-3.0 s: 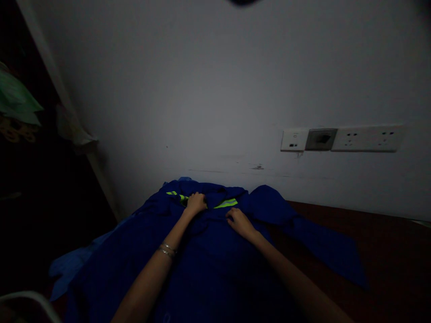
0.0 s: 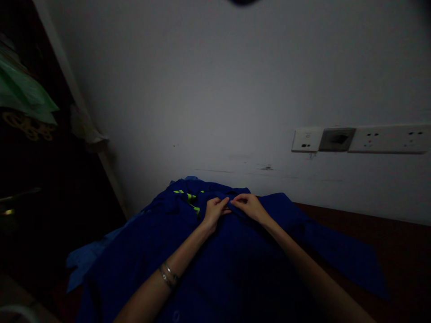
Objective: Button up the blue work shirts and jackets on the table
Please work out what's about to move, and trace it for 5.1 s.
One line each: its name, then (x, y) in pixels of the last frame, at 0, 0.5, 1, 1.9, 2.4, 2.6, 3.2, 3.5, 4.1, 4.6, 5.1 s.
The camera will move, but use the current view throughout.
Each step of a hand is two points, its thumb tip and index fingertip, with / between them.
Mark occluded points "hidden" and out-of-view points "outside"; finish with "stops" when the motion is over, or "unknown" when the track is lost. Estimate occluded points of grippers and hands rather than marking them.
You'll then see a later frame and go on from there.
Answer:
left hand: (230, 197)/(227, 204) (232, 201)/(228, 206) (231, 203)/(229, 203) (230, 202)/(230, 202) (228, 207)/(230, 215) (228, 205)/(230, 212) (227, 202)/(228, 211) (229, 204)/(231, 212) (228, 212)/(236, 202) (229, 205)/(229, 206) (227, 199)/(230, 202)

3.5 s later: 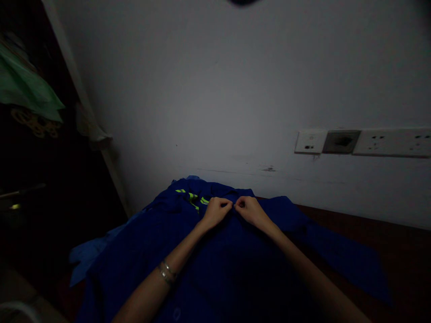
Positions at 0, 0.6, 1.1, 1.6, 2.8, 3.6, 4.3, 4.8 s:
left hand: (231, 203)/(232, 212) (230, 211)/(237, 202) (231, 205)/(231, 206) (229, 199)/(232, 202) (231, 207)/(231, 206) (230, 205)/(230, 206) (223, 201)/(226, 194) (212, 188)/(216, 187)
right hand: (237, 205)/(235, 208) (238, 202)/(236, 204) (235, 202)/(231, 203) (230, 204)/(226, 202) (234, 199)/(231, 201) (234, 199)/(232, 201) (237, 197)/(234, 199) (249, 198)/(248, 200)

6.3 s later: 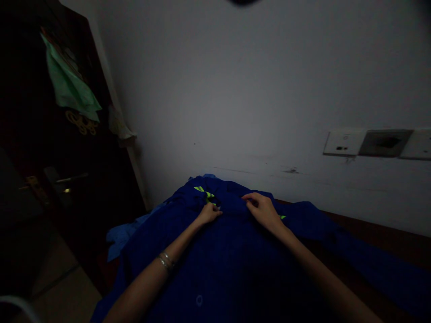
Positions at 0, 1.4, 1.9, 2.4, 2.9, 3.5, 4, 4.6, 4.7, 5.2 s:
left hand: (222, 213)/(219, 216) (232, 192)/(231, 194) (233, 194)/(232, 196) (229, 202)/(229, 205) (230, 200)/(227, 203) (231, 203)/(227, 202) (232, 206)/(224, 206) (232, 205)/(225, 206) (232, 205)/(225, 206) (232, 203)/(227, 203)
right hand: (249, 203)/(241, 199) (233, 201)/(231, 202) (232, 202)/(233, 202) (232, 203)/(234, 204) (232, 204)/(233, 204) (232, 203)/(234, 202) stops

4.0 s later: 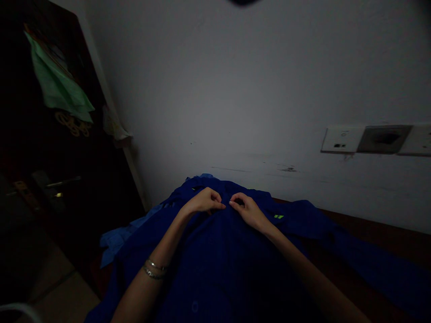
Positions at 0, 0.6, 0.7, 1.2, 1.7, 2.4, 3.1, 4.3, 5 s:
left hand: (227, 208)/(220, 208) (228, 206)/(221, 208) (228, 207)/(221, 208) (228, 205)/(223, 205) (229, 205)/(223, 207) (227, 208)/(221, 208) (226, 204)/(226, 203) (224, 201)/(228, 197) (228, 204)/(234, 203)

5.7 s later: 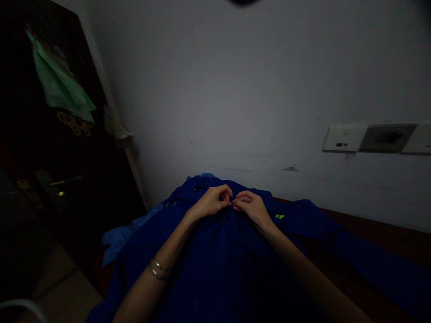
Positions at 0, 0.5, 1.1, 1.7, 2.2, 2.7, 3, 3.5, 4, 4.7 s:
left hand: (228, 203)/(233, 199) (224, 200)/(224, 201) (224, 205)/(227, 206) stops
right hand: (233, 202)/(237, 199) (233, 203)/(236, 199) (234, 203)/(236, 200) (235, 204)/(233, 192) (234, 205)/(234, 193) (233, 204)/(233, 193) (230, 203)/(228, 197) (230, 205)/(230, 199) (232, 205)/(230, 197) (234, 208)/(228, 202)

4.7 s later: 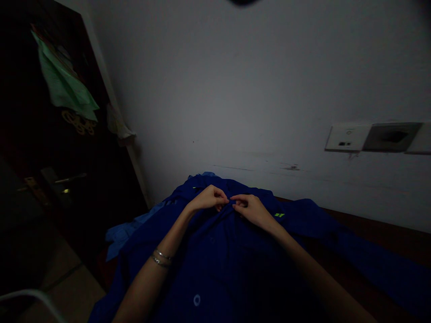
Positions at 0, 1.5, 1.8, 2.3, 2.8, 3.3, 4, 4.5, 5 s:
dark blue work jacket with neon stripes: (226, 248) (221, 265) (220, 271) (219, 273) stops
left hand: (229, 203)/(228, 205) (217, 235)/(217, 238) (217, 230)/(215, 231) (215, 230)/(214, 231) (204, 234)/(206, 231) (212, 248)/(207, 247) (205, 255)/(203, 254) (205, 247)/(203, 247) (216, 246)/(209, 248)
right hand: (235, 206)/(229, 200) (241, 203)/(237, 192) (231, 223)/(225, 222) (212, 240)/(214, 229) (216, 237)/(214, 228) (211, 239)/(211, 233) (209, 243)/(208, 241) (211, 243)/(215, 241) (212, 239)/(215, 239)

